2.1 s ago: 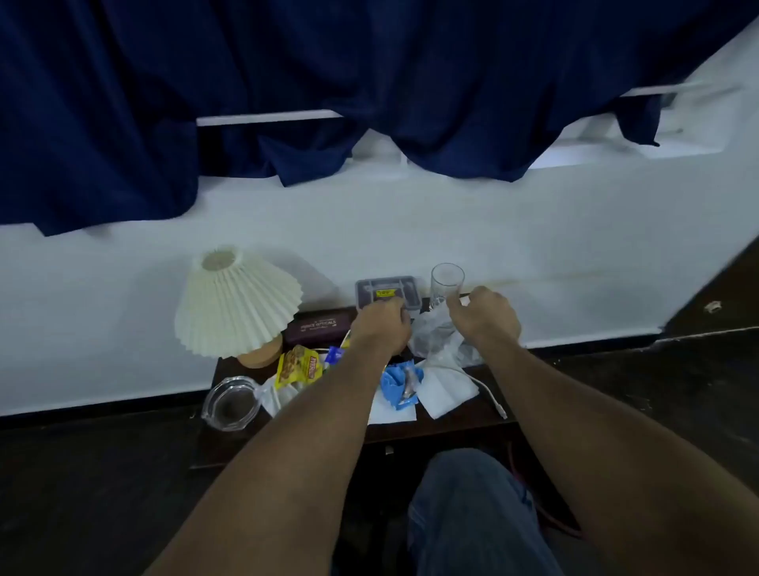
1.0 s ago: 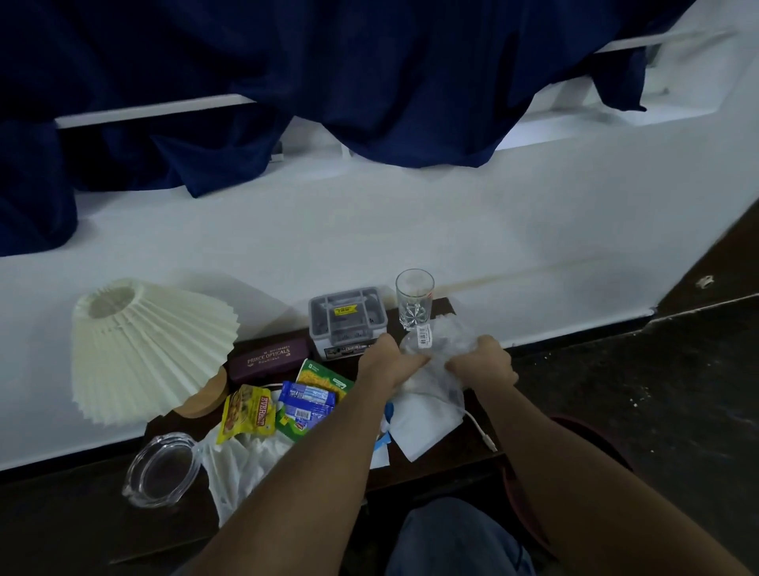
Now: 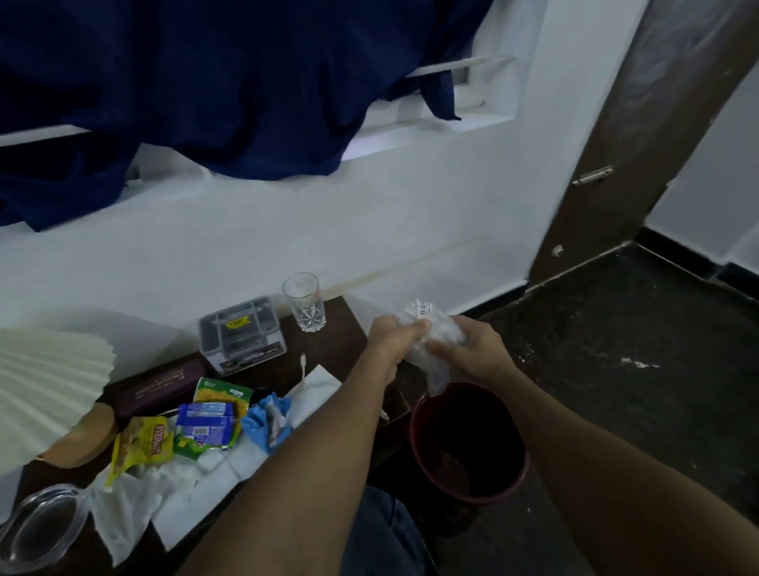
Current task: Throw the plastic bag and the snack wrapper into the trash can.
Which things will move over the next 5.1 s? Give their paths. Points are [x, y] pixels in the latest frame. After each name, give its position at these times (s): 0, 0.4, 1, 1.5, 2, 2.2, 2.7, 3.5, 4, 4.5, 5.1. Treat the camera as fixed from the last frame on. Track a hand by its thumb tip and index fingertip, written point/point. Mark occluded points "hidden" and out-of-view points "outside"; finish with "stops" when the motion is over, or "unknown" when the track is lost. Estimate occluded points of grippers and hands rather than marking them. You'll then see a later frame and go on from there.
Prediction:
clear plastic bag: [432, 338] [471, 410] [444, 453] stops
light blue snack wrapper: [268, 422] [268, 422] [268, 422] [268, 422] [243, 440] [226, 415] [166, 395] [146, 418] [251, 370] [431, 371] [461, 432]
dark blue snack wrapper: [205, 424] [205, 424] [205, 424] [205, 424] [205, 424] [205, 424] [205, 424] [202, 411] [316, 354] [484, 400] [462, 458]
left hand: [427, 324]/[420, 329] [461, 366]/[424, 356] [399, 342]/[394, 335] [204, 383]/[217, 382] [204, 434]/[209, 439] [212, 406]/[212, 419] [174, 391]/[175, 398] [146, 416]/[146, 419] [250, 374]/[253, 376] [428, 371]/[417, 375] [422, 369]/[408, 360]
right hand: [424, 344]/[435, 329] [477, 416]/[501, 410] [455, 378]/[460, 381] [236, 412]/[272, 394] [253, 423]/[273, 413] [237, 397]/[260, 391] [211, 366]/[221, 382] [205, 414]/[221, 413] [323, 352]/[329, 365] [488, 398]/[500, 400] [477, 385]/[483, 391]

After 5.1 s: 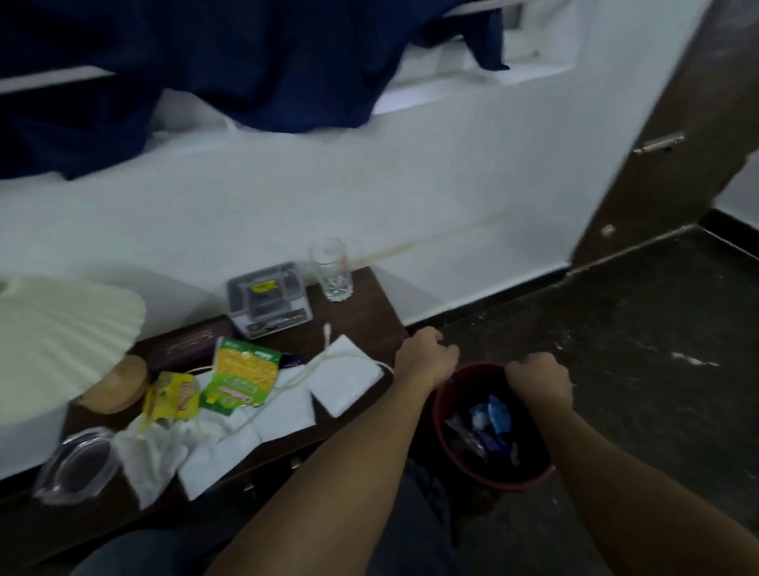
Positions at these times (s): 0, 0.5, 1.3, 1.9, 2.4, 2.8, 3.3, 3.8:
green snack packet: [241, 376] [241, 376] [238, 382] [238, 352] [239, 345] [235, 341] [213, 343] [242, 338]
left hand: [456, 346]/[440, 336] [224, 352]/[228, 347] [193, 357]/[204, 366] [221, 327]/[231, 345] [230, 347]/[228, 331] [220, 342]/[216, 344] [183, 360]/[206, 345] [233, 339]/[226, 333]
right hand: [515, 368]/[520, 376] [278, 336]/[282, 344] [248, 364]/[246, 358] [264, 331]/[246, 326] [251, 343]/[256, 331] [267, 330]/[255, 327] [268, 342]/[236, 341] [267, 327]/[255, 320]

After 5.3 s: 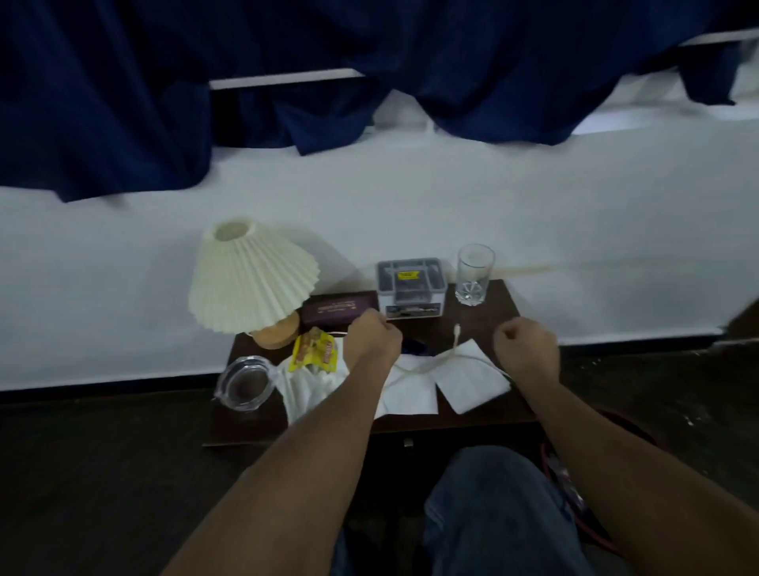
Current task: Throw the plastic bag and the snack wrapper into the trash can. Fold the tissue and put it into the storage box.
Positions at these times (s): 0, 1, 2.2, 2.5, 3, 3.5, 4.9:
yellow snack wrapper: [313, 350] [328, 330] [609, 432] [593, 445] [570, 461] stops
crumpled white tissue: [296, 390] [296, 390] [296, 390] [296, 390] [296, 390] [296, 390] [452, 331]
left hand: [385, 326]/[384, 321] [316, 335]/[312, 337] [519, 341]/[513, 322] [507, 351]/[507, 338] [422, 329]/[424, 320] [265, 364]/[256, 367] [426, 337]/[433, 346]
right hand: [503, 337]/[496, 340] [376, 334]/[372, 331] [637, 420]/[632, 438] [632, 461]/[643, 480] [602, 405]/[618, 401] [333, 359]/[338, 366] [461, 335]/[459, 344]

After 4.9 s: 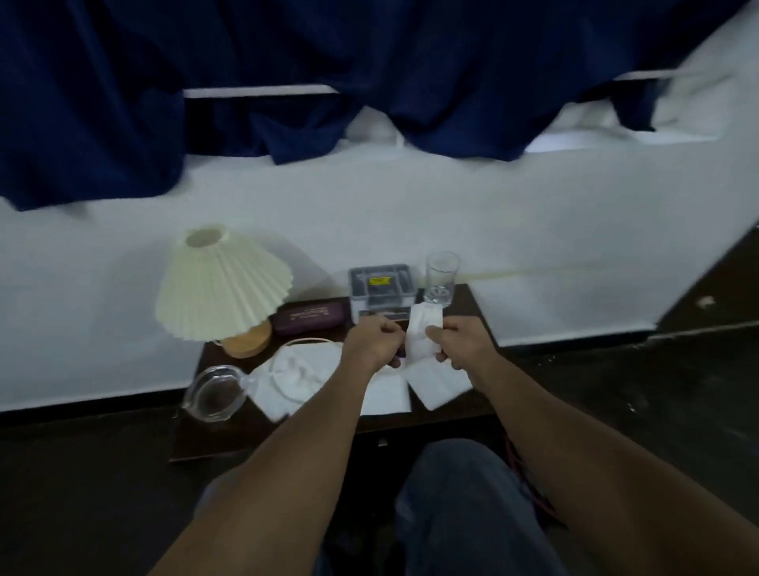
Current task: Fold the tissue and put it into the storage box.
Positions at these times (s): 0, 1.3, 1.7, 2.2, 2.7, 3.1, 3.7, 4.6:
crumpled white tissue wad: [296, 372] [296, 372] [308, 395] [313, 362] [485, 343] [595, 389] hidden hidden
flat white tissue: [439, 380] [439, 380] [439, 380] [439, 380] [439, 380] [439, 380] [439, 380] [430, 363]
left hand: [400, 337]/[407, 346] [299, 364]/[303, 346] [295, 379]/[292, 360] [304, 345]/[306, 346] [466, 332]/[458, 334] [577, 386]/[563, 389] [548, 384]/[548, 374] [376, 364]/[382, 360]
right hand: [432, 334]/[430, 343] [350, 354]/[350, 351] [315, 390]/[320, 369] [325, 356]/[327, 355] [490, 340]/[494, 348] [597, 380]/[603, 399] [578, 393]/[581, 394] [416, 386]/[429, 374]

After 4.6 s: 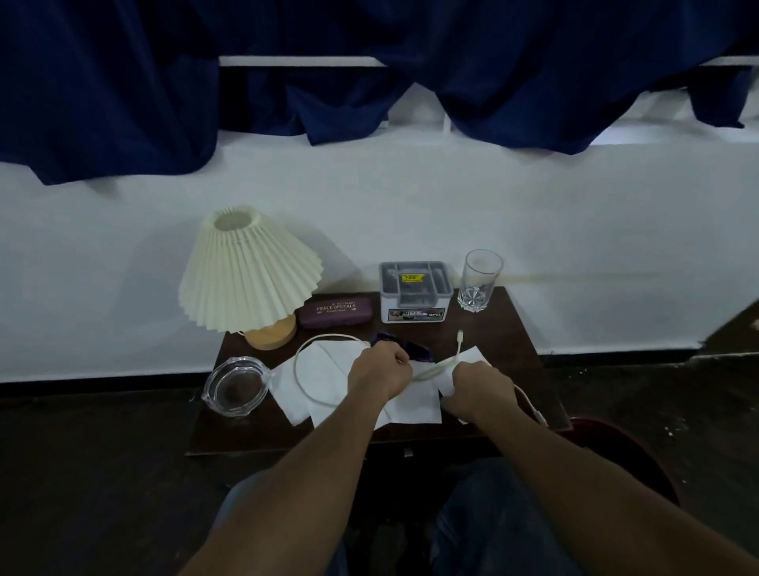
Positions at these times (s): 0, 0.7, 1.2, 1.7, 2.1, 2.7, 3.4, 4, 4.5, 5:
flat white tissue: [463, 371] [488, 404] [433, 330] [428, 301] [429, 294] [431, 309] [430, 304] [448, 275] [446, 265] [445, 275]
left hand: [405, 369]/[412, 364] [409, 368]/[413, 367] [433, 302]/[453, 326] [416, 299]/[429, 299] [408, 289]/[414, 288] [415, 290]/[419, 302] [411, 296]/[412, 296] [425, 283]/[429, 276] [421, 284]/[423, 278] [383, 327]/[388, 329]
right hand: [447, 395]/[461, 383] [452, 360]/[467, 361] [429, 344]/[431, 338] [428, 314]/[432, 316] [455, 292]/[438, 279] [454, 297]/[438, 291] [445, 285]/[447, 283] [464, 250]/[465, 234] [439, 264]/[451, 258] [425, 316]/[435, 316]

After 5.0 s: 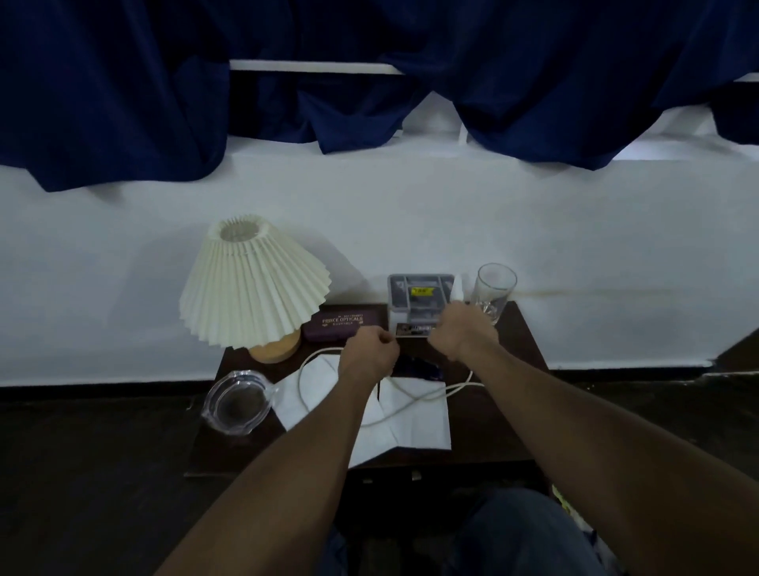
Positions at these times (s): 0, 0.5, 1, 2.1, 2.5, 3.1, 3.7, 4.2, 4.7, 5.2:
flat white tissue: [419, 414] [410, 412] [408, 410] [409, 338] [404, 343] [399, 343] [415, 335] [420, 319] [419, 281] [403, 293]
left hand: [393, 345]/[397, 347] [381, 400]/[389, 406] [382, 403]/[382, 417] [403, 342]/[411, 329] [385, 309]/[408, 323] [392, 323]/[401, 310] [404, 317]/[403, 320] [399, 312]/[405, 310] [372, 307]/[381, 311] [371, 307]/[379, 310]
right hand: [438, 334]/[448, 334] [422, 462]/[414, 418] [430, 428]/[434, 421] [425, 329]/[431, 332] [428, 340]/[425, 330] [414, 349]/[424, 327] [442, 330]/[420, 314] [430, 309]/[432, 316] [438, 270]/[439, 277] [405, 279]/[414, 276]

